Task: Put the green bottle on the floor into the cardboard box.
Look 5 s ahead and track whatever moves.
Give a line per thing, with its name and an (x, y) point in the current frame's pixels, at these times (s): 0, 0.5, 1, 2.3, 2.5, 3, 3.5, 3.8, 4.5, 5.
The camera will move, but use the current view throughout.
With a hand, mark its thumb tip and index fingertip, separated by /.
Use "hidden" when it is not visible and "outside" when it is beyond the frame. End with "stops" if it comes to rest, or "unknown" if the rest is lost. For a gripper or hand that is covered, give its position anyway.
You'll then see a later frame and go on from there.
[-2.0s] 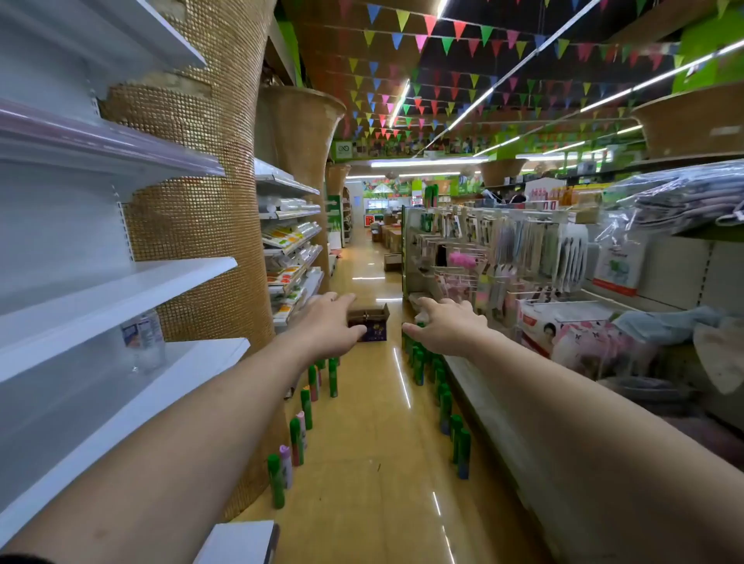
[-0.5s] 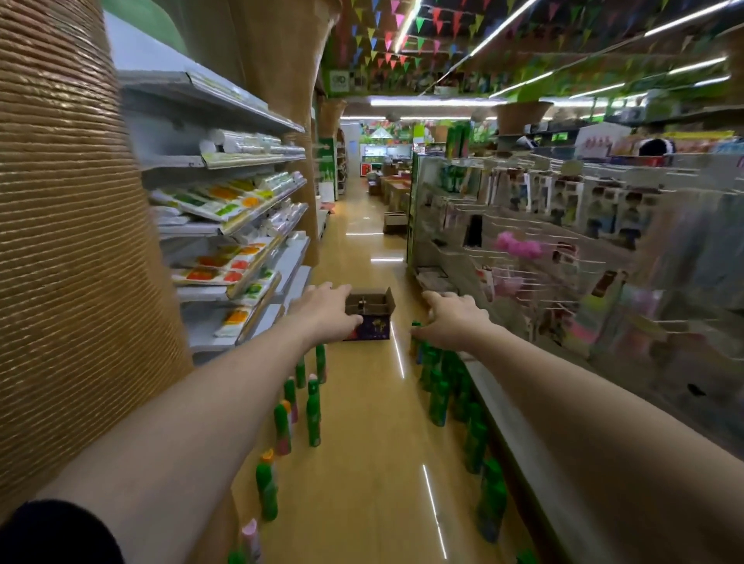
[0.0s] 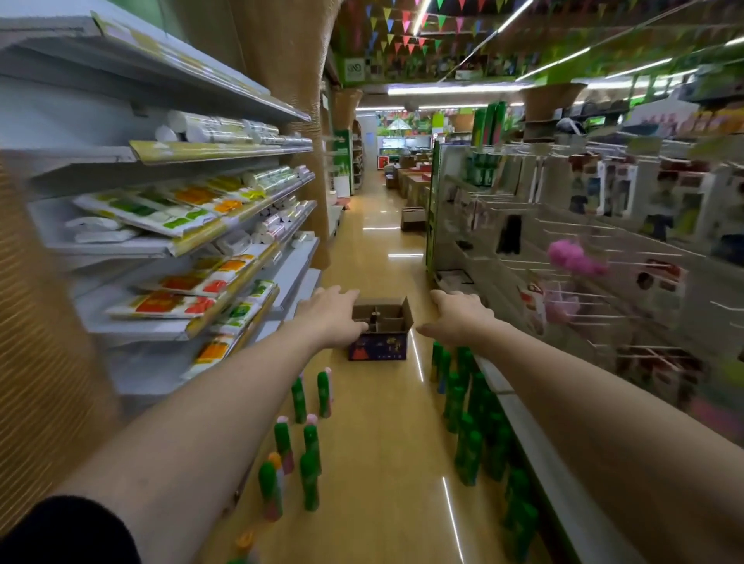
green and yellow spray can: (438, 358) (438, 358) (438, 358) (438, 358) (438, 358) (438, 358) (438, 357) (439, 352) (433, 266) (389, 214)
green and blue spray can: (444, 371) (444, 371) (444, 371) (444, 371) (444, 371) (444, 371) (445, 370) (447, 366) (446, 279) (404, 218)
left hand: (368, 320)/(356, 286) (372, 263)/(364, 245) (380, 243)/(376, 233) (452, 277)/(459, 277) (445, 294)/(453, 294) (430, 344)/(441, 341) (435, 356)/(444, 351) (436, 352)/(443, 346) (433, 266)/(433, 262) (395, 212)/(388, 206)
right hand: (411, 328)/(427, 299) (392, 270)/(402, 254) (401, 245)/(410, 236) (459, 279)/(470, 285) (453, 301)/(465, 308) (438, 356)/(453, 365) (439, 362)/(450, 366) (441, 357)/(451, 362) (438, 276)/(448, 277) (400, 215)/(409, 212)

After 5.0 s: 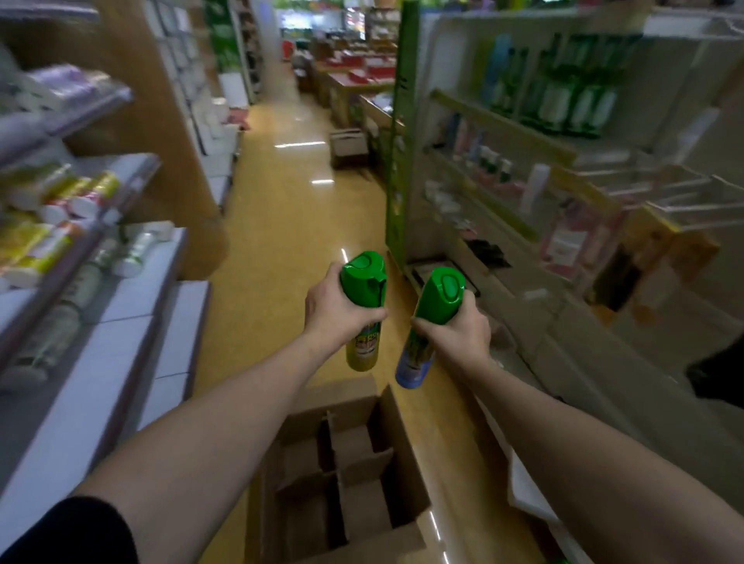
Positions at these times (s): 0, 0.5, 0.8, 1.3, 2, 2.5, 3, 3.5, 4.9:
green and yellow spray can: (364, 310) (241, 282) (257, 303) (296, 420) (318, 480) (325, 478) (326, 468) stops
green and blue spray can: (429, 328) (315, 268) (317, 292) (350, 405) (355, 471) (351, 472) (348, 462) stops
left hand: (392, 310)/(356, 276) (275, 265)/(230, 242) (283, 288)/(241, 274) (317, 415)/(286, 406) (332, 485)/(309, 471) (338, 486)/(319, 472) (334, 461)/(314, 435) (341, 305)/(327, 279) outside
right hand: (413, 319)/(445, 299) (296, 254)/(327, 238) (297, 282)/(320, 266) (340, 415)/(351, 393) (348, 486)/(354, 464) (342, 483)/(352, 463) (352, 463)/(357, 433) (360, 324)/(377, 288) outside

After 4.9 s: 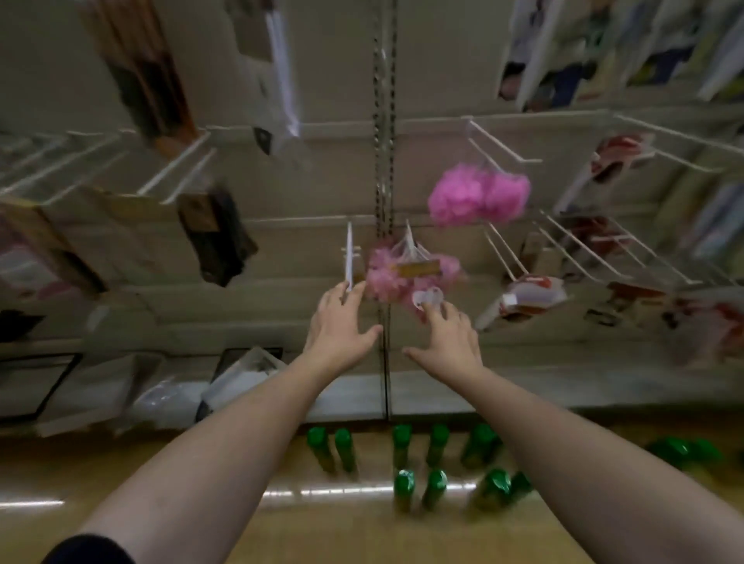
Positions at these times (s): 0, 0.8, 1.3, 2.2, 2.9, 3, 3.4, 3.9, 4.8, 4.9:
green and yellow spray can: (403, 490) (403, 490) (404, 488) (328, 403) outside outside outside outside outside outside
green and blue spray can: (435, 487) (435, 487) (439, 488) (389, 394) outside outside outside outside outside outside
left hand: (380, 323)/(360, 280) (405, 482)/(393, 442) (416, 509)/(406, 474) (347, 403)/(321, 385) outside outside outside outside outside outside
right hand: (402, 347)/(426, 302) (439, 488)/(466, 461) (425, 502)/(440, 476) (367, 393)/(382, 374) outside outside outside outside outside outside

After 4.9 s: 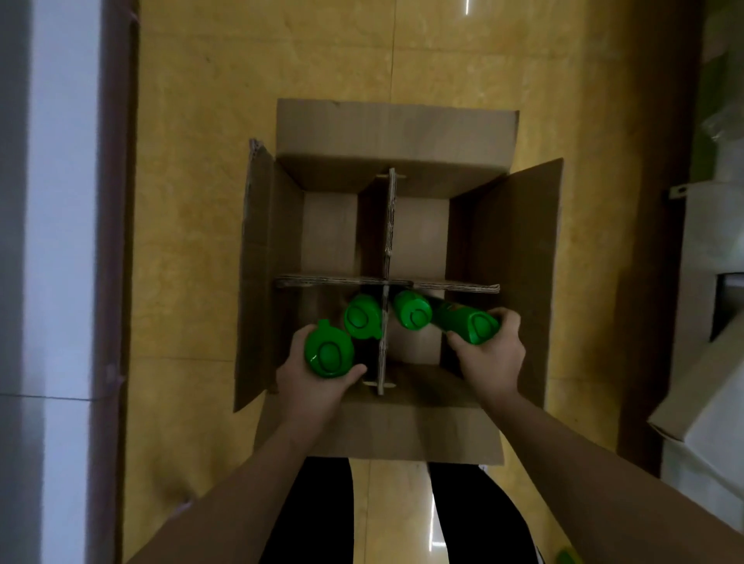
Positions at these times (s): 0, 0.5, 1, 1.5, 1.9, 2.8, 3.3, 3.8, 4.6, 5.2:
green and yellow spray can: (329, 350) (347, 359) (308, 330) (324, 313) (326, 319) (329, 309) (329, 315) (333, 309) (330, 299) (323, 313)
green and blue spray can: (465, 321) (448, 307) (449, 315) stops
left hand: (363, 368)/(319, 326) (370, 383)/(345, 336) (332, 344)/(293, 311) (336, 335)/(322, 288) (332, 346)/(322, 290) (320, 334)/(331, 275) (321, 332)/(337, 287) (325, 331)/(332, 279) (344, 323)/(317, 280) (338, 232)/(299, 166)
right hand: (449, 334)/(487, 312) (435, 325)/(451, 296) (429, 336)/(466, 294) (364, 340)/(373, 303) (355, 338)/(356, 290) (367, 336)/(346, 281) (364, 329)/(360, 280) (364, 324)/(364, 277) (363, 327)/(363, 279) (399, 283)/(402, 216)

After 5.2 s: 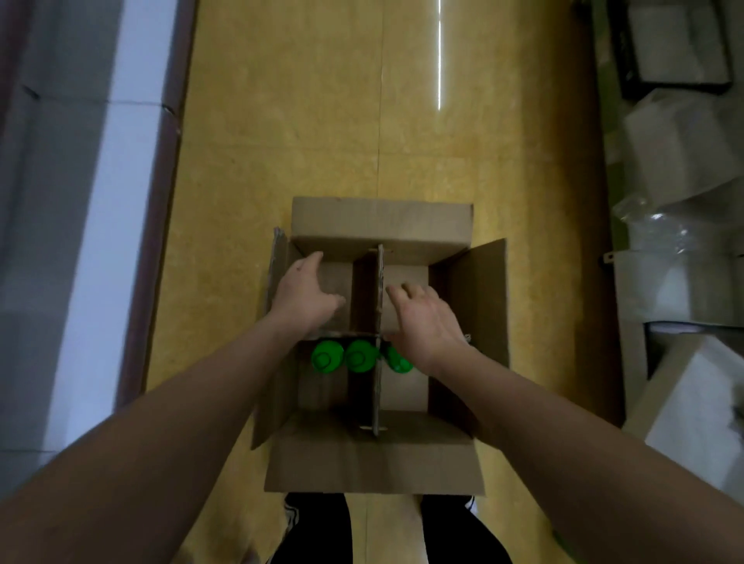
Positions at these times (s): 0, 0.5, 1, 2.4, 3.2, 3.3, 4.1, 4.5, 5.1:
right hand: (388, 330)/(389, 282) outside unknown

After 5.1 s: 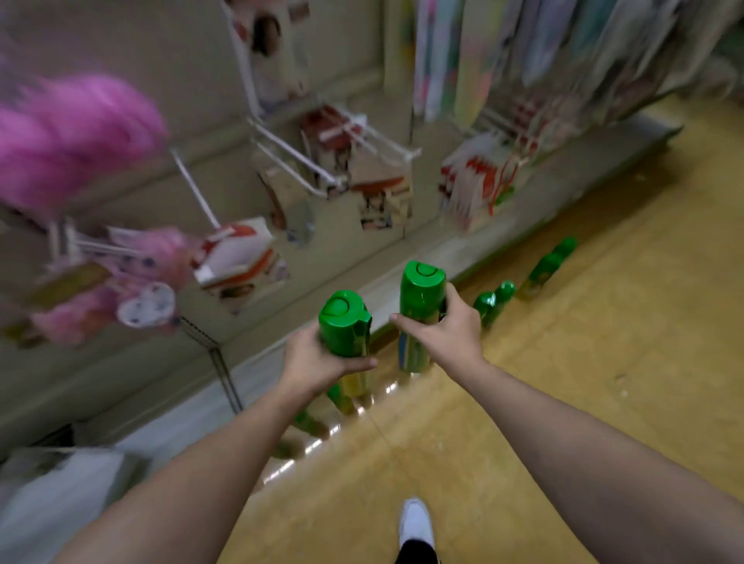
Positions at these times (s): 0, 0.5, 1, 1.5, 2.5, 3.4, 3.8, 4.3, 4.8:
green and yellow spray can: (349, 341) outside hidden hidden outside outside outside outside outside
green and blue spray can: (418, 316) (251, 222) hidden hidden outside outside outside outside outside
right hand: (392, 317)/(419, 296) outside/(144, 19) unknown

